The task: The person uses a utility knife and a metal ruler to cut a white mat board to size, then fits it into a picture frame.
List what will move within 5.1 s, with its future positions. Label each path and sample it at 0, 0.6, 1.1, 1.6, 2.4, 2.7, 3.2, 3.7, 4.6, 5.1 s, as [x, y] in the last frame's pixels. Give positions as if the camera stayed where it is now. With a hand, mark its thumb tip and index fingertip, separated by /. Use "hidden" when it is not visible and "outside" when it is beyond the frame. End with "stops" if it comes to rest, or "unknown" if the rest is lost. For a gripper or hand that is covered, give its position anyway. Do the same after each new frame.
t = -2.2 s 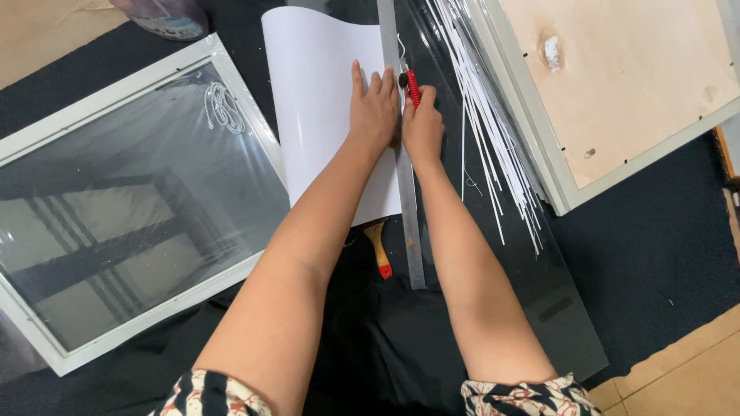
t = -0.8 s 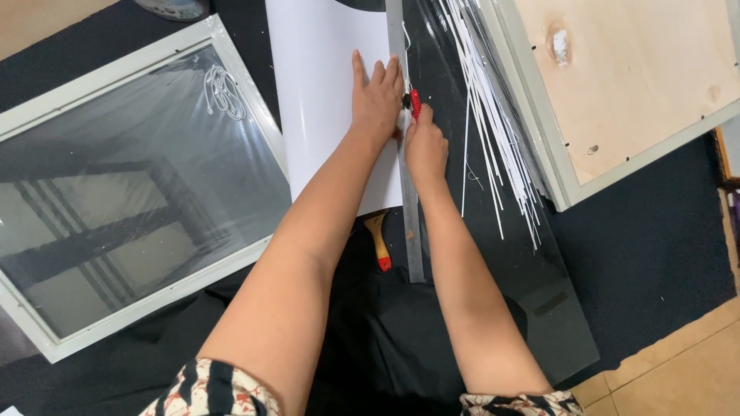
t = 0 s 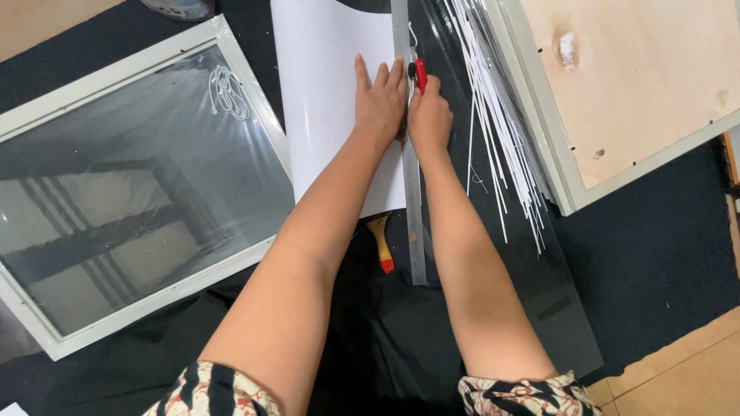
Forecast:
red utility knife: [421, 77] [419, 82] [420, 93] [423, 125] [449, 151] [447, 147] [447, 140] [448, 142] [426, 156] [425, 163]
metal ruler: [408, 139] [409, 141] [408, 141] [410, 140] [410, 138] [409, 127] [411, 131] [409, 121] stops
left hand: [400, 127]/[405, 68] [393, 116]/[407, 70] [395, 114]/[405, 69] [405, 139]/[406, 70] [404, 136]/[411, 78] [410, 171]/[415, 147] [412, 175]/[415, 146] [413, 177]/[414, 150] [402, 180]/[412, 154] [404, 179]/[412, 153]
right hand: [419, 90]/[423, 82] [418, 98]/[423, 87] [418, 110]/[424, 100] [422, 139]/[428, 126] [415, 174]/[457, 150] [419, 173]/[455, 148] [421, 166]/[455, 141] [421, 169]/[454, 145] [423, 166]/[428, 159] [423, 177]/[430, 169]

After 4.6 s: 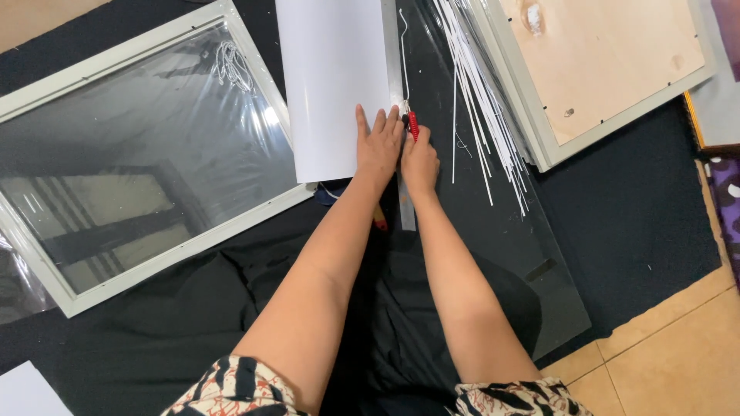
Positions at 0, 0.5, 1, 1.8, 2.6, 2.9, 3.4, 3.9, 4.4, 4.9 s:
red utility knife: [413, 127] [412, 133] [412, 143] [415, 167] [416, 191] [418, 207] [414, 125] [414, 124] [414, 149] [423, 170]
right hand: [410, 135]/[415, 130] [411, 146]/[417, 139] [413, 156]/[418, 150] [414, 180]/[419, 172] [415, 203]/[420, 196] [414, 219]/[420, 213] [413, 135]/[416, 129] [412, 134]/[418, 130] [414, 161]/[418, 156] [420, 180]/[425, 175]

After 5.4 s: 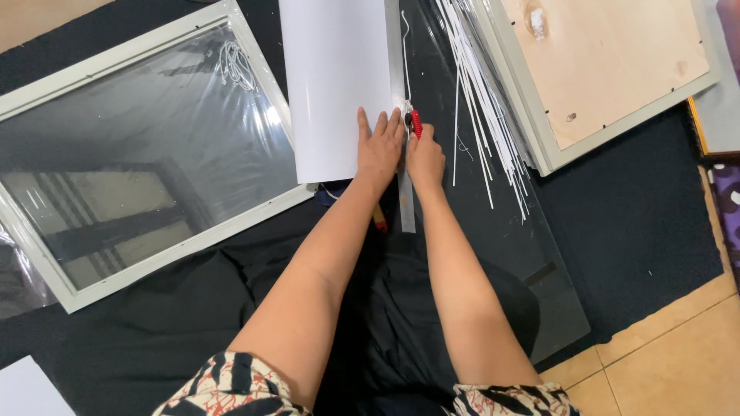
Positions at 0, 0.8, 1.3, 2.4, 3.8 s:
white mat board sheet: [340, 76] [339, 78] [337, 77] [337, 78] [434, 108]
red utility knife: [416, 125] [416, 177] [464, 145] [474, 186] [474, 186]
metal ruler: [398, 92] [397, 95] [399, 94] [411, 78] [374, 274]
thin crinkled white offcut strip: [407, 75] [415, 94] [442, 82] stops
left hand: [392, 148]/[402, 120] [394, 155]/[401, 122] [398, 167]/[400, 122] [391, 162]/[388, 124] [384, 228]/[330, 160]
right hand: [413, 135]/[418, 132] [414, 189]/[419, 184] [454, 156]/[467, 149] [414, 188]/[425, 163] [454, 159]/[474, 150]

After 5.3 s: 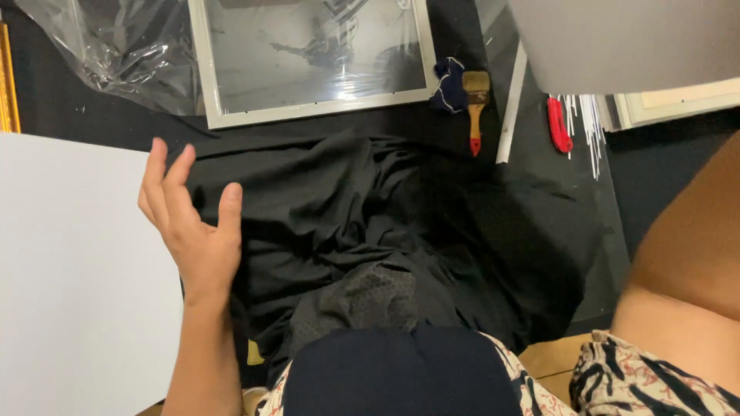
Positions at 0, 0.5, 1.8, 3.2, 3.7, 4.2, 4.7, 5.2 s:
white mat board sheet: hidden outside [316, 27] [314, 35] [312, 35] stops
left hand: [234, 184]/[192, 150] [168, 37]/[171, 42] [275, 108]/[262, 88] [259, 140]/[229, 116] [249, 138]/[237, 124] [259, 126]/[238, 123] [256, 114]/[235, 101] [287, 54]/[267, 28]

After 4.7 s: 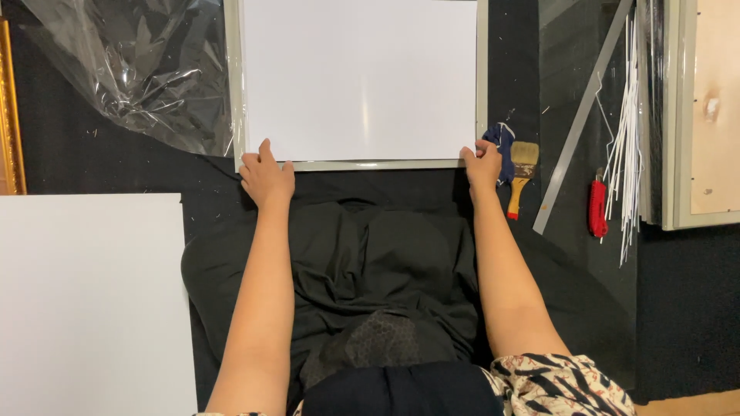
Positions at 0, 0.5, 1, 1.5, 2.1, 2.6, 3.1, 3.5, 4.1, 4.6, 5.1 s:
left hand: [290, 162]/[268, 144] [333, 101]/[314, 67] [334, 117]/[305, 73] [330, 116]/[302, 73] [285, 113]/[252, 88] [279, 118]/[253, 88] [316, 147]/[293, 118] [349, 164]/[359, 146] [351, 160]/[357, 139] [403, 167]/[416, 155] [460, 170]/[472, 159]
right hand: [461, 151]/[479, 144] [413, 122]/[423, 93] [337, 116]/[337, 90] [434, 101]/[455, 76] [429, 104]/[460, 76] [432, 102]/[460, 76] [474, 134]/[486, 119] [472, 197]/[482, 183] [469, 206]/[480, 192] [466, 179]/[477, 157] [467, 185]/[475, 157]

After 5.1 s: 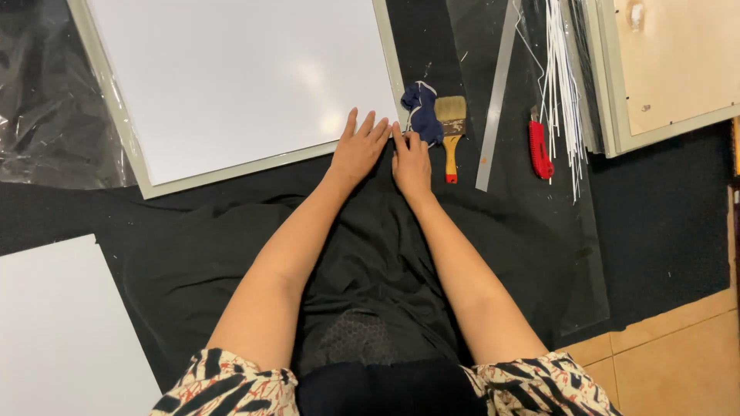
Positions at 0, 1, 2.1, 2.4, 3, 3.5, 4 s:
white mat board sheet: [245, 72] [248, 73] [250, 62] [253, 72] [254, 69] [258, 65] [257, 98]
left hand: [382, 141]/[391, 127] [335, 168]/[315, 141] [269, 150]/[274, 155] [265, 151]/[268, 157] [258, 145]/[267, 156] [162, 153]/[170, 164] [221, 137]/[223, 121]
right hand: [397, 154]/[395, 124] [411, 131]/[405, 121] [411, 104]/[413, 103] [456, 98]/[453, 108] [429, 95]/[442, 91] [407, 62]/[406, 58] [418, 136]/[429, 119]

